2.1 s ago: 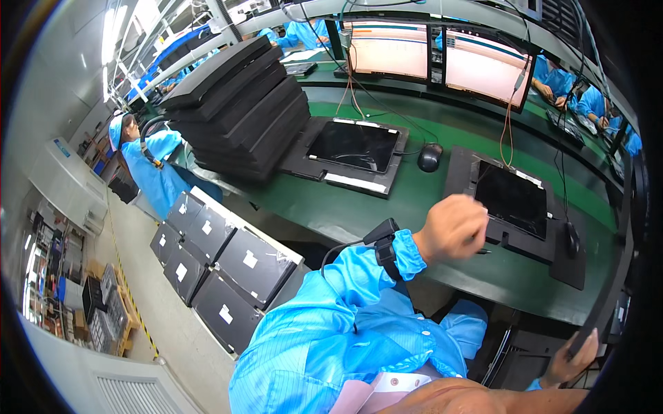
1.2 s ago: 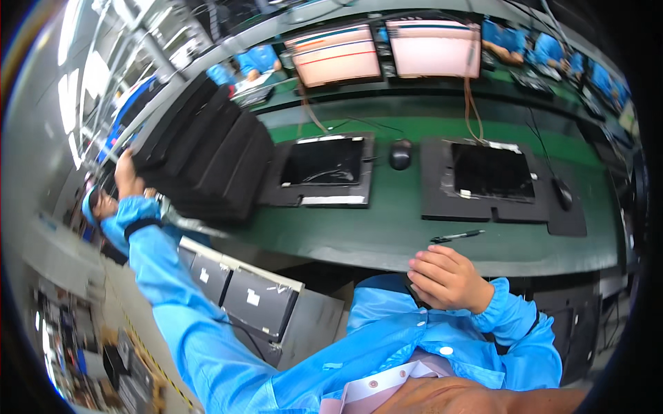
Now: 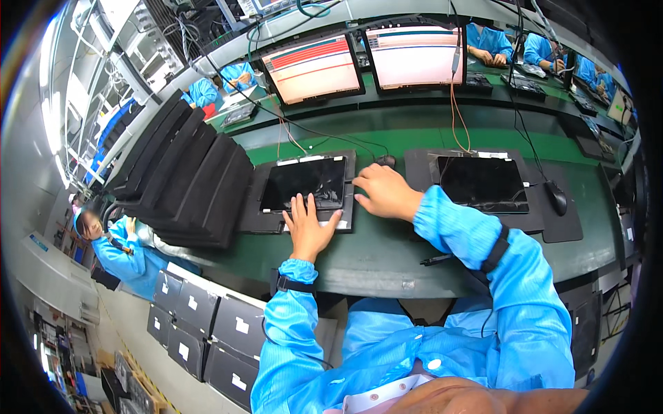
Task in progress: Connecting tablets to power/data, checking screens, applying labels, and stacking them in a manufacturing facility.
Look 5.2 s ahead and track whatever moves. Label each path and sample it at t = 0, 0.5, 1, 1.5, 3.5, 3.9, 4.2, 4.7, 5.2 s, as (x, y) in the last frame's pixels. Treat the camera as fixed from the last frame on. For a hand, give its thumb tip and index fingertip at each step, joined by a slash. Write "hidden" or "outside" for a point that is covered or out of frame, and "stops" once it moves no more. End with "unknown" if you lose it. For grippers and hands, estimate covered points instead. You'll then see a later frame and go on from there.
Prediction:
tablet in protective film: hidden (303, 180) (371, 179) (592, 221) hidden hidden hidden hidden hidden
tablet in protective film: hidden hidden hidden hidden (582, 127) (584, 124) (578, 179) (578, 187) (580, 179)
tablet in protective film: hidden hidden hidden hidden (562, 126) (580, 155) (595, 242) (595, 247) (605, 238)
black foam tray: hidden hidden hidden hidden (568, 133) (581, 146) (587, 217) (588, 218) (594, 211)
right hand: (358, 199)/(358, 187) (325, 177)/(329, 167) (395, 195)/(392, 169) (608, 249)/(602, 244) (576, 141)/(572, 138) (604, 176)/(601, 175) (620, 245)/(617, 240) (613, 229)/(610, 236) (571, 198)/(585, 181)

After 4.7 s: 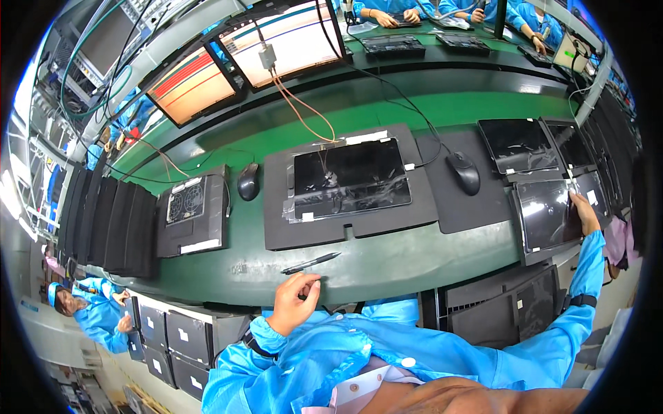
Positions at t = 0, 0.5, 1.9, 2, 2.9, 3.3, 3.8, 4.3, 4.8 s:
tablet in protective film: (518, 145) (512, 141) (190, 275) (189, 277) (177, 266) (178, 262) (179, 264) (176, 231) (185, 209)
black wired mouse: (249, 182) (249, 182) (258, 165) (259, 165) (252, 179) stops
left hand: (319, 284)/(320, 278) (309, 279)/(311, 274) (191, 296)/(192, 280) (188, 296)/(189, 282) (182, 281)/(182, 274) (183, 276)/(183, 269) (185, 277)/(186, 267) (189, 226)/(195, 215) (202, 223)/(198, 223)
right hand: (571, 192)/(568, 198) (501, 164)/(522, 141) (245, 174)/(259, 155) (246, 173)/(262, 159) (226, 223)/(220, 216) (206, 254)/(202, 247) (207, 255)/(204, 248) (206, 241)/(196, 228) (222, 219)/(211, 212)

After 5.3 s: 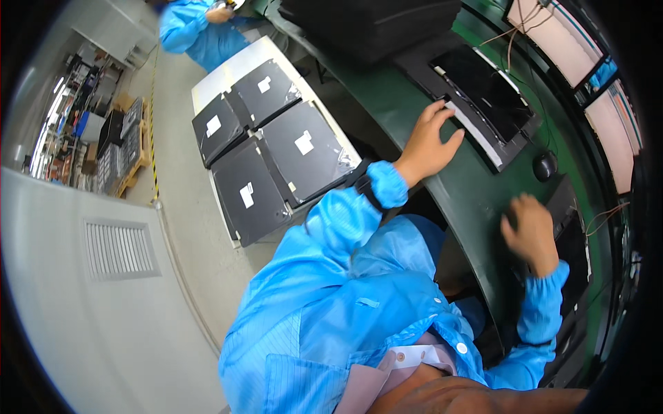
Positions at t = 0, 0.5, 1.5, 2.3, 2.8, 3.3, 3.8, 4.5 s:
black pen: hidden (502, 249) (443, 246) (266, 162) (362, 176) (419, 224) (414, 247) (441, 281)
foam tray with two labeled tablets: (278, 171) (278, 171) (278, 171) (278, 171) (278, 171) (265, 137) (254, 103) (260, 110)
foam tray with two labeled tablets: (242, 110) (242, 110) (242, 110) (242, 110) (242, 110) (239, 89) (233, 71) (237, 72)
left hand: (458, 136)/(449, 111) (302, 224)/(273, 194) (282, 223)/(251, 195) (287, 227)/(257, 197) (292, 218)/(262, 185) (287, 173)/(268, 145) (269, 125)/(254, 102) outside
right hand: (508, 216)/(515, 204) (503, 251)/(506, 239) (450, 248)/(452, 237) (259, 169)/(263, 170) (346, 170)/(340, 168) (404, 214)/(398, 209) (397, 240)/(395, 228) (427, 268)/(427, 254)

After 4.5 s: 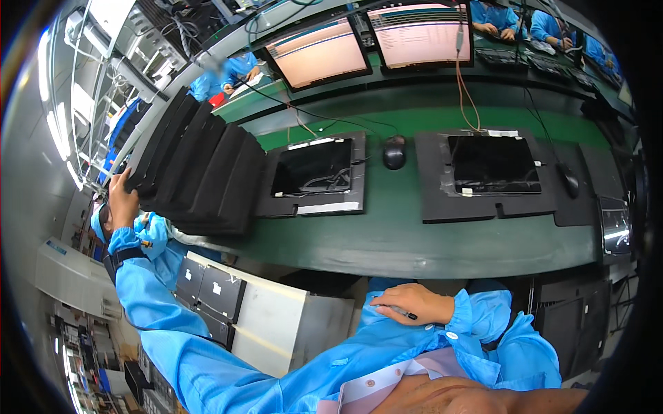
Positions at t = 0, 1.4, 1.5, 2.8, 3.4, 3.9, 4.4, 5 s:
tablet in protective film: (494, 165) (494, 165) (494, 165) (265, 282) (266, 318) (275, 316) stops
black foam tray: (157, 140) (259, 341) stops
black pen: (398, 309) (425, 228) (426, 234) stops
black wired mouse: (568, 180) (568, 180) (568, 180) (570, 165) (566, 174) (566, 175) (571, 178) (571, 178)
left hand: (130, 192)/(127, 168) (354, 291)/(354, 280) (389, 277)/(392, 265) (248, 299)/(244, 289) (256, 312)/(243, 317) (416, 245)/(413, 228) (454, 250)/(459, 247) (458, 247)/(463, 238)
right hand: (381, 312)/(375, 304) (443, 246)/(450, 236) (460, 232)/(465, 223) (567, 160)/(571, 146) (562, 180)/(565, 163) (561, 179)/(563, 166) (570, 170)/(580, 155) (600, 235)/(608, 224)

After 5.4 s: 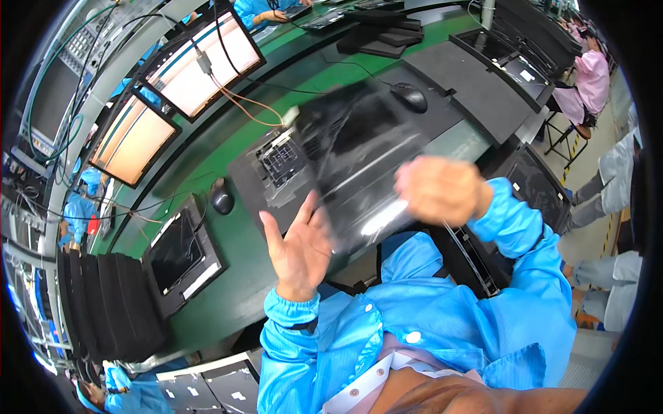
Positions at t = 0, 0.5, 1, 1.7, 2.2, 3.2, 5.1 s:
tablet in protective film: (357, 166) (287, 284) (317, 298) (316, 295) (314, 202) (308, 147) (311, 146)
black foam tray: (471, 88) (471, 88) (471, 88) (471, 88) (471, 88) (471, 88) (482, 79)
left hand: (278, 216)/(309, 203) (275, 310)/(268, 284) (303, 323)/(299, 299) (301, 315)/(299, 293) (252, 216)/(239, 199) (311, 193)/(281, 173) (299, 194)/(271, 172)
right hand: (417, 204)/(407, 198) (379, 112)/(385, 103) (310, 254)/(305, 253) (309, 254)/(304, 248) (351, 140)/(346, 152) (357, 131)/(356, 116) (519, 133)/(517, 118)

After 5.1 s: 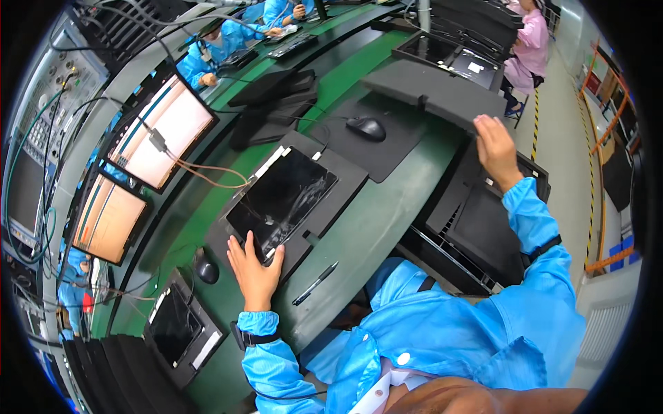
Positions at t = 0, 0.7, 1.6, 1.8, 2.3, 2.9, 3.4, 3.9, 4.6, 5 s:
black foam tray: (435, 91) (419, 58) stops
flat black foam pad: (264, 126) (262, 125) (239, 166) (227, 171) (224, 178) stops
bunch of black foam pads: (275, 90) (275, 90) (275, 90) (275, 90) (257, 108) (242, 122) (277, 101) (241, 133) (201, 147) (219, 138)
left hand: (279, 249)/(247, 232) (288, 245)/(254, 228) (294, 236)/(260, 220) (291, 242)/(256, 227) stops
right hand: (482, 133)/(478, 120) (279, 140)/(284, 136) (262, 156)/(252, 151) (242, 156)/(235, 148) (261, 121)/(247, 109) (231, 133)/(237, 121) (285, 81)/(293, 80) (253, 103)/(263, 111) (216, 119)/(224, 118) (238, 136)/(245, 101)

